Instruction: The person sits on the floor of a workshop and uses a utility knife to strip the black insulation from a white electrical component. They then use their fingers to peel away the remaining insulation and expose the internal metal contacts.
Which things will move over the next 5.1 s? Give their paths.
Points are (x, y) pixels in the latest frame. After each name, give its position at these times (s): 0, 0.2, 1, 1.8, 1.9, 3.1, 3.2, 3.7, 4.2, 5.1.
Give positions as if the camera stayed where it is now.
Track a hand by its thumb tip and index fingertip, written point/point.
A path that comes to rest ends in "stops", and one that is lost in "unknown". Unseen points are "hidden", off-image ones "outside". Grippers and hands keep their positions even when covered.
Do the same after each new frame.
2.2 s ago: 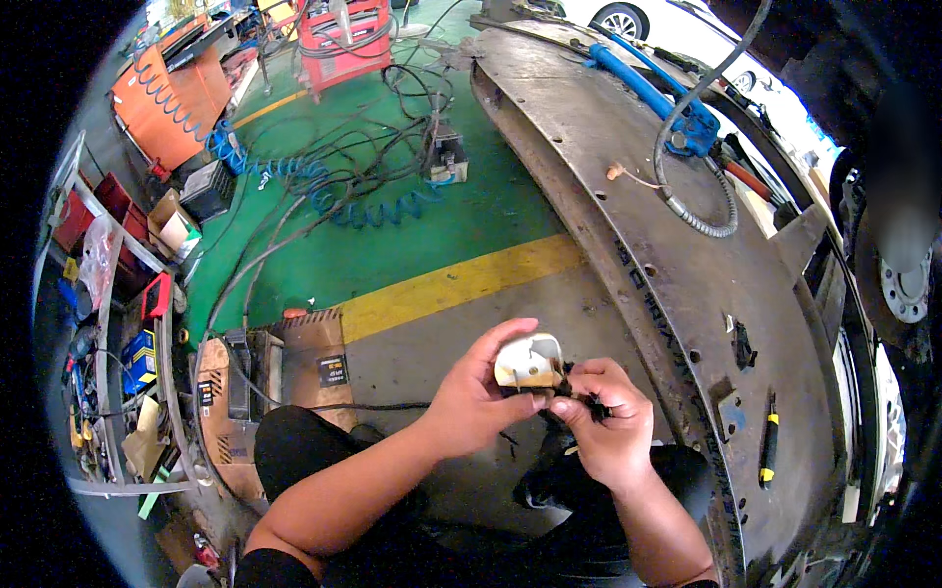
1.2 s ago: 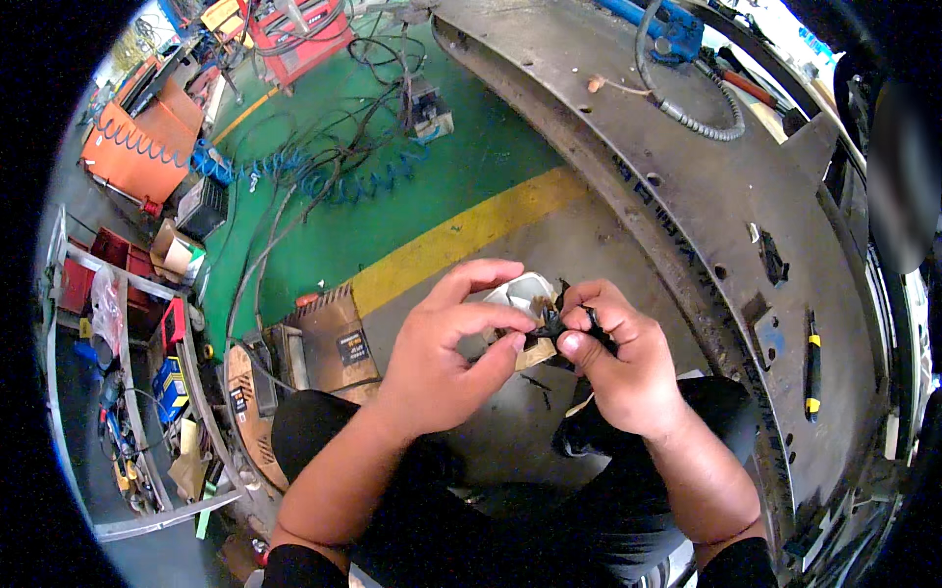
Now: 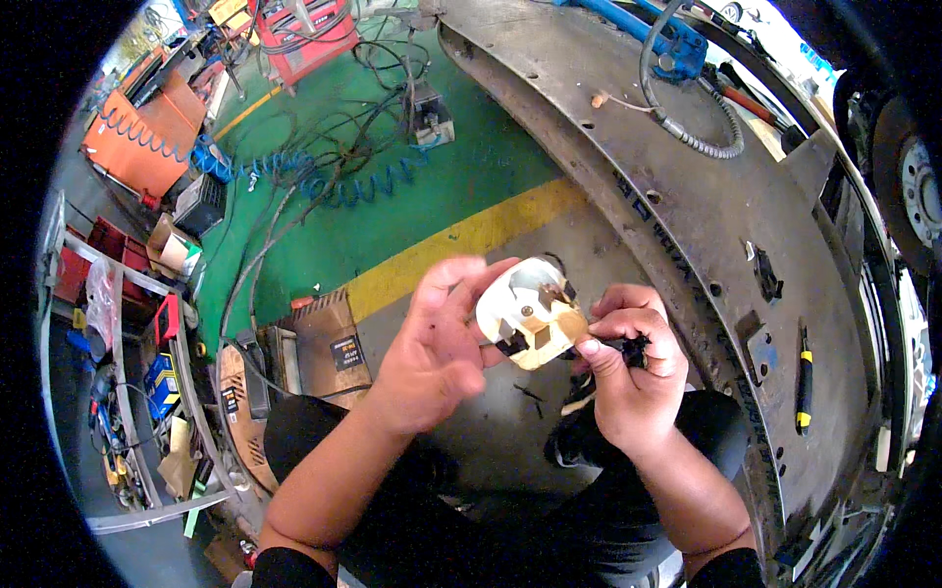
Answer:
white three-pin plug with black cord: (530, 312) (516, 305) (544, 353) (516, 343) (514, 343) (532, 348) (527, 343) (539, 343) (536, 408) (557, 368)
tangle of black and beige tape: (624, 351) (598, 364) (658, 320) (588, 380) (587, 380) (594, 377) (602, 372) (590, 409) (618, 366) (707, 281)
left hand: (483, 372)/(484, 262) (535, 364)/(495, 253) (531, 402)/(537, 295) (517, 384)/(508, 281) (515, 385)/(509, 283) (515, 384)/(507, 286) (516, 382)/(511, 285) (499, 353)/(530, 337) (502, 382)/(535, 369) (534, 355)/(546, 338)
right hand: (570, 344)/(592, 333) (563, 354)/(573, 347) (673, 279)/(669, 292) (583, 378)/(574, 347) (584, 377)/(572, 348) (544, 397)/(573, 364) (554, 384)/(574, 368) (567, 402)/(575, 394) (610, 367)/(603, 353) (732, 272)/(745, 233)

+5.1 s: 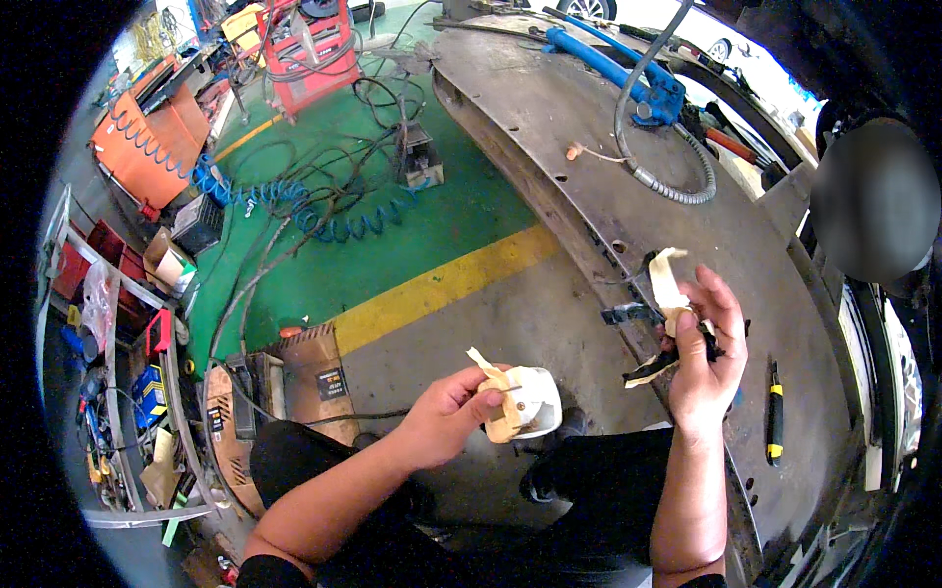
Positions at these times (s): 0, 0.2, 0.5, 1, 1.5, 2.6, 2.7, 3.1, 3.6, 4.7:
white three-pin plug with black cord: (523, 404) (530, 397) (513, 396) (521, 396) (518, 378) (515, 384) (511, 387) (522, 370) (545, 436) (469, 347)
tangle of black and beige tape: (667, 323) (695, 312) (823, 356) (765, 287) (739, 295) (727, 295) stops
strip of beige masking tape: (486, 367) (481, 358) (472, 356) (484, 359) (470, 352) (528, 400) (506, 408) (523, 386) (718, 285) (743, 275)
left hand: (500, 391)/(514, 377) (501, 385)/(516, 362) (492, 381)/(506, 364) (501, 383)/(516, 375) (488, 372)/(502, 348) (516, 426)/(500, 365) (517, 429)/(499, 368) (509, 405)/(503, 363) (506, 442)/(530, 408) (482, 405)/(449, 308)
right hand: (686, 315)/(699, 278) (713, 308)/(738, 279) (855, 328)/(834, 321) (796, 288)/(798, 292) (751, 324)/(749, 302) (568, 416)/(550, 357) (535, 420)/(517, 389) (535, 412)/(529, 392) (729, 297)/(723, 292) (742, 281)/(746, 270)

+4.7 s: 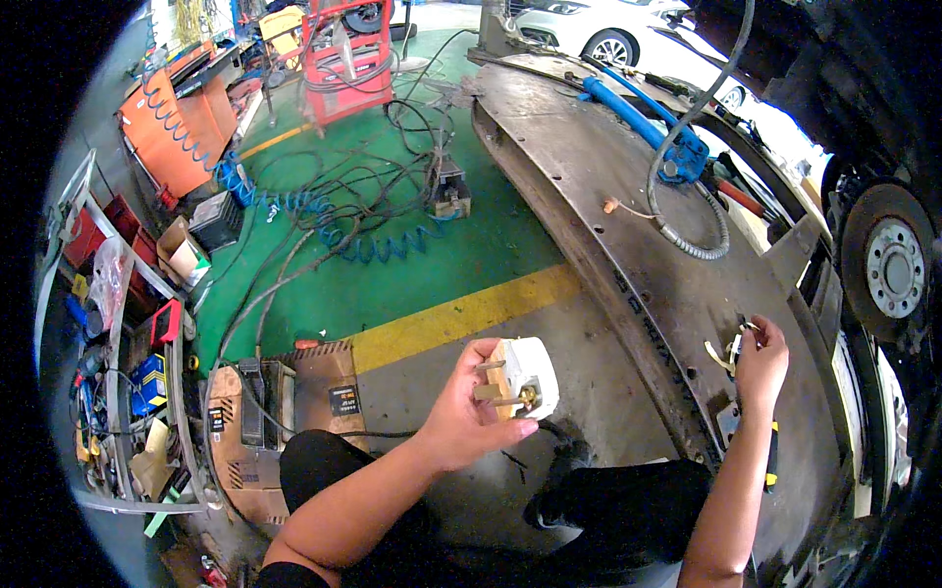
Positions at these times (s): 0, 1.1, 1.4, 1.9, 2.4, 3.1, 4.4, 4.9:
white three-pin plug with black cord: (521, 379) (516, 421) (508, 426) (501, 442) (507, 431) (532, 418) (527, 428) (554, 413)
left hand: (531, 430)/(504, 343) (553, 450)/(486, 397) (552, 454)/(484, 396) (547, 470)/(481, 400) (547, 469)/(498, 390) (535, 445)/(516, 397) (532, 452)/(530, 409) (540, 462)/(550, 391)
right hand: (746, 332)/(750, 322) (544, 468)/(563, 471) (539, 472)/(557, 468) (542, 475)/(561, 476) (536, 484)/(561, 490) (575, 443)/(591, 451) (547, 473)/(572, 454) (591, 404)/(593, 406)

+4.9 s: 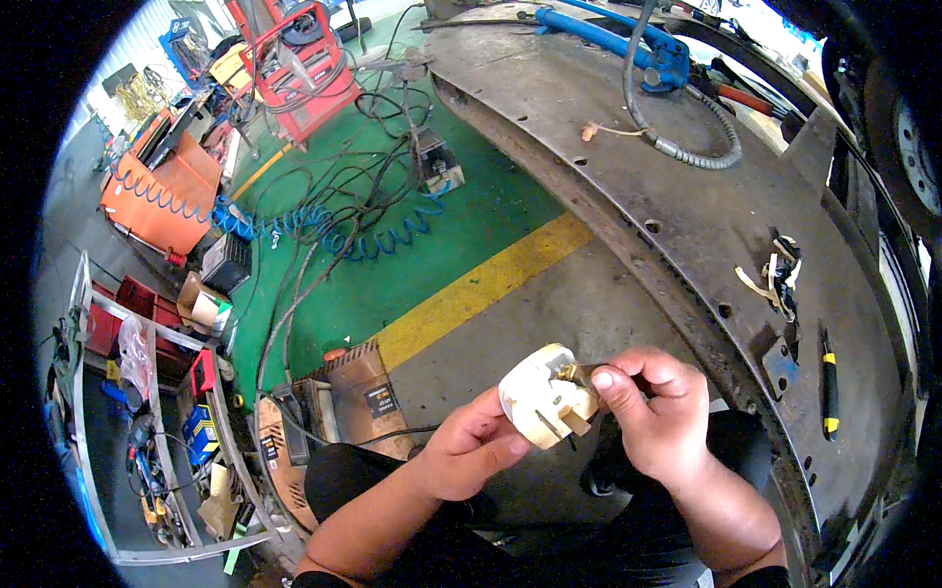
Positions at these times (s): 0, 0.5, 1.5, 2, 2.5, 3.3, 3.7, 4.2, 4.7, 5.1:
white three-pin plug with black cord: (548, 395) (520, 383) (537, 393) (549, 390) (558, 379) (558, 373) (557, 375) (558, 381) (530, 406) (542, 416)
left hand: (536, 457)/(546, 367) (537, 434)/(515, 340) (557, 440)/(527, 355) (564, 439)/(535, 358) (569, 428)/(544, 352) (573, 420)/(543, 347) (571, 423)/(543, 349) (572, 432)/(549, 349) (537, 474)/(535, 364) (524, 480)/(548, 366)
right hand: (591, 379)/(595, 379) (565, 428)/(562, 400) (552, 432)/(568, 405) (564, 424)/(574, 410) (586, 403)/(587, 397) (581, 398)/(581, 385) (584, 399)/(584, 385) (575, 409)/(580, 392) (537, 458)/(554, 440) (565, 469)/(578, 448)

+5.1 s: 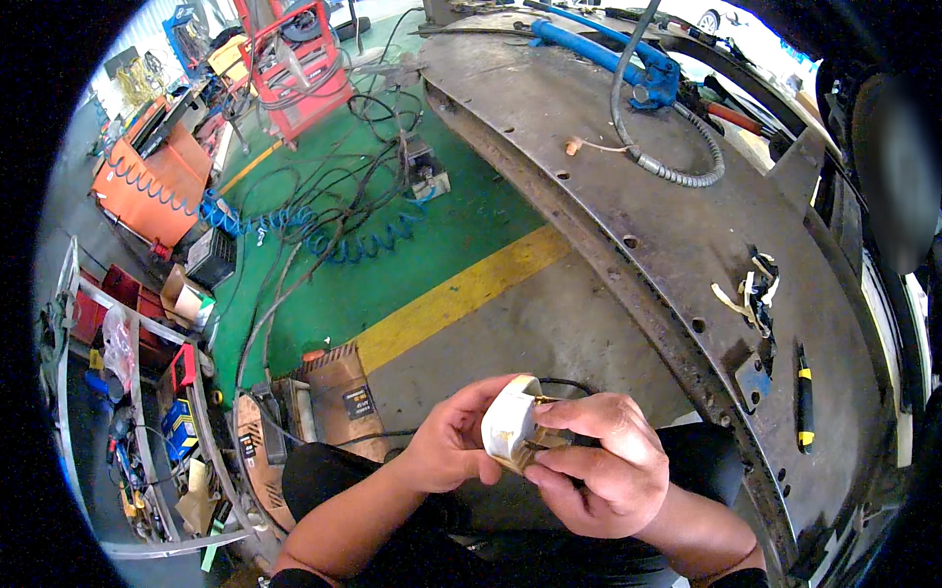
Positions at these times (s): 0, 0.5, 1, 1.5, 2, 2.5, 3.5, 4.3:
white three-pin plug with black cord: (512, 422) (531, 424) (524, 419) (514, 412) (511, 412) (510, 415) (512, 409) (489, 389)
left hand: (494, 483)/(520, 375) (521, 486)/(530, 385) (521, 481)/(519, 379) (538, 469)/(491, 375) (535, 467)/(480, 383) (534, 468)/(485, 380) (531, 463)/(481, 372) (484, 430)/(489, 351)
right hand: (534, 474)/(546, 454) (564, 453)/(558, 440) (550, 444)/(555, 435) (560, 435)/(553, 418) (558, 434)/(557, 409) (561, 440)/(556, 422) (559, 422)/(563, 408) (512, 451)/(498, 432)

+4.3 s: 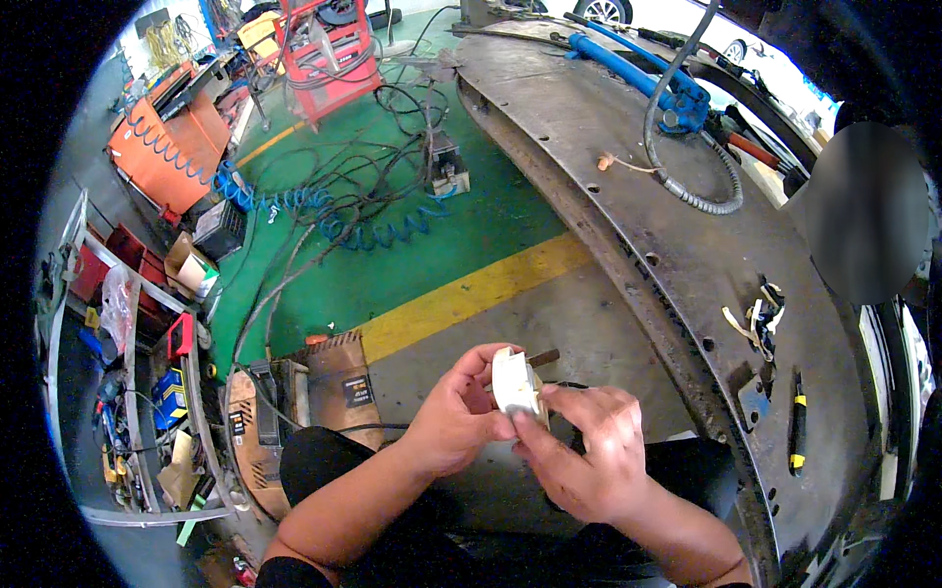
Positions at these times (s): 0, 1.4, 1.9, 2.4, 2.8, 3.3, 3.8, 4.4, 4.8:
white three-pin plug with black cord: (517, 385) (504, 383) (417, 340) (442, 402) (432, 395) (440, 376) (490, 355) (447, 393) (462, 393)
small scrap of tan tape: hidden (526, 439) (584, 420) (585, 429) (600, 411) hidden hidden hidden hidden
left hand: (510, 424)/(515, 349) (493, 372)/(494, 365) (368, 312)/(456, 315) (405, 346)/(491, 369) (400, 382)/(463, 377) (415, 340)/(467, 353) (431, 327)/(510, 319) (384, 344)/(479, 359) (402, 345)/(502, 360)
right hand: (533, 447)/(526, 427) (530, 438)/(537, 443) (567, 426)/(590, 428) (558, 450)/(591, 424) (597, 414)/(607, 389) (768, 309)/(749, 306) (781, 320)/(788, 308) (788, 319)/(791, 310) (800, 319)/(805, 301)

